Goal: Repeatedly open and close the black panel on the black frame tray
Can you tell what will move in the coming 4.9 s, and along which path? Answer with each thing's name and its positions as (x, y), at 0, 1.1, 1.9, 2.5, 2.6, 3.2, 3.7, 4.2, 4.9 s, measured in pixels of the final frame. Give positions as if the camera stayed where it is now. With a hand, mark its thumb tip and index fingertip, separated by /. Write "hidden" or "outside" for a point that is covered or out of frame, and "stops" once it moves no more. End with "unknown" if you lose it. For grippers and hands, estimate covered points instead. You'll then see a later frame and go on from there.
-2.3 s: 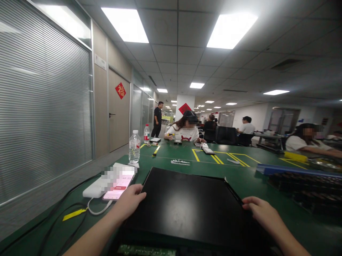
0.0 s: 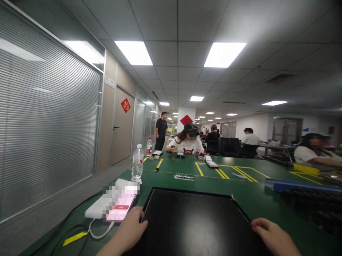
black flat panel: (192, 223) (195, 240) (196, 239) (196, 239) (195, 240) stops
left hand: (144, 220)/(145, 221) (140, 230)/(143, 230) (143, 229)/(146, 231) (137, 232)/(147, 229) (137, 233)/(148, 231) (142, 253)/(152, 223) outside outside/(160, 248) outside/(163, 253)
right hand: (256, 226)/(251, 227) (259, 234)/(253, 232) (258, 229)/(255, 232) (260, 233)/(255, 232) stops

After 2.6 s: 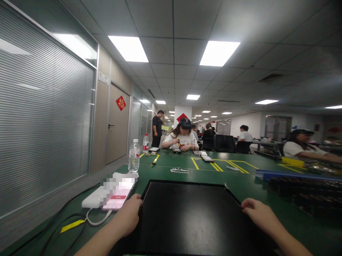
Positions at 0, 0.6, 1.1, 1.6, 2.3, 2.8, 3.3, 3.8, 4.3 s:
left hand: (134, 212)/(146, 211) (140, 227)/(149, 203) (139, 254)/(157, 229) (137, 252)/(156, 221) (138, 250)/(159, 224) (143, 215)/(148, 204) (134, 215)/(147, 200) (137, 208)/(147, 190) (141, 203)/(145, 190)

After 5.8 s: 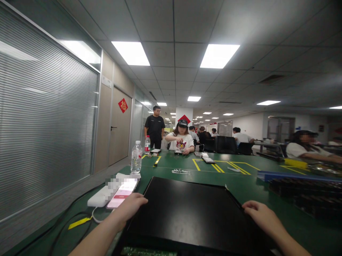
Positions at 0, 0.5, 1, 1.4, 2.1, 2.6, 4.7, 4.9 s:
black flat panel: (189, 212) (190, 210) (189, 204) (186, 197) (191, 195) hidden hidden (251, 198)
left hand: (147, 200)/(146, 198) (150, 199)/(152, 195) (145, 186)/(146, 180) (143, 182)/(145, 174) (140, 181)/(144, 174) (154, 199)/(156, 190) outside outside
right hand: (247, 209)/(243, 209) (247, 209)/(243, 209) (243, 210)/(239, 209) (240, 202)/(236, 204) (251, 193)/(244, 197) unknown

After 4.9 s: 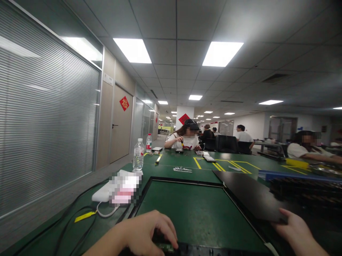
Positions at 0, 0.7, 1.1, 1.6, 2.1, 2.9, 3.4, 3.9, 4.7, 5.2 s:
black flat panel: (253, 195) (254, 190) (255, 188) (240, 183) (210, 191) (185, 193) (188, 198) (191, 200) (189, 198) (190, 200)
left hand: outside/(181, 250) outside/(176, 241) outside/(181, 246) (156, 191)/(157, 186) (147, 176)/(151, 179) (143, 179)/(147, 174) (145, 184)/(149, 177) (149, 189)/(153, 181) (150, 186)/(152, 180) (151, 190)/(154, 185)

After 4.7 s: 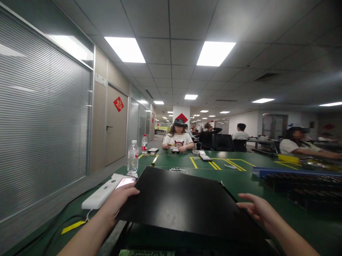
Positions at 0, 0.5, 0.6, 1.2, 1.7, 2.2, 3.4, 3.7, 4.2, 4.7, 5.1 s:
black flat panel: (183, 201) (183, 204) (184, 205) (185, 205) (186, 205) (185, 203) (187, 205) (186, 207) stops
left hand: (141, 191)/(143, 185) (142, 196)/(145, 190) (142, 197)/(146, 191) (144, 196)/(147, 191) (145, 197)/(148, 190) (142, 194)/(145, 186) (146, 198)/(146, 189) (145, 199)/(145, 191) stops
right hand: (242, 195)/(238, 195) (241, 197)/(239, 198) (242, 197)/(240, 197) (242, 197)/(240, 198) (243, 197)/(242, 199) (242, 197)/(240, 199) (242, 199)/(239, 202) (240, 202)/(238, 205) (241, 204)/(239, 207) stops

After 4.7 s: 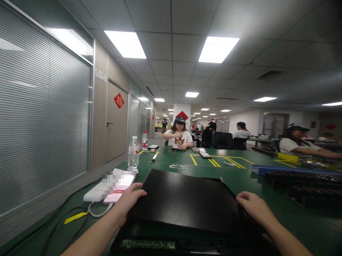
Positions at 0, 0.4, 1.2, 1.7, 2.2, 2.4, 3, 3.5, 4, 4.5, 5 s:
black flat panel: (186, 200) (187, 200) (185, 202) (184, 206) stops
left hand: (147, 193)/(147, 186) (148, 193)/(148, 186) (145, 193)/(147, 188) (144, 200)/(142, 202) (143, 202)/(141, 204) (143, 201)/(141, 203) (143, 202)/(143, 201) (144, 225)/(154, 204) (141, 241)/(152, 221) (140, 240)/(154, 221) (139, 240)/(156, 220)
right hand: (238, 198)/(237, 201) (239, 200)/(237, 202) (241, 200)/(237, 200) (240, 198)/(237, 202) (240, 199)/(236, 202) (240, 199)/(236, 201) (239, 199)/(236, 202) (239, 200)/(235, 200) (232, 203)/(224, 196) (235, 205)/(226, 198) (234, 205)/(226, 201)

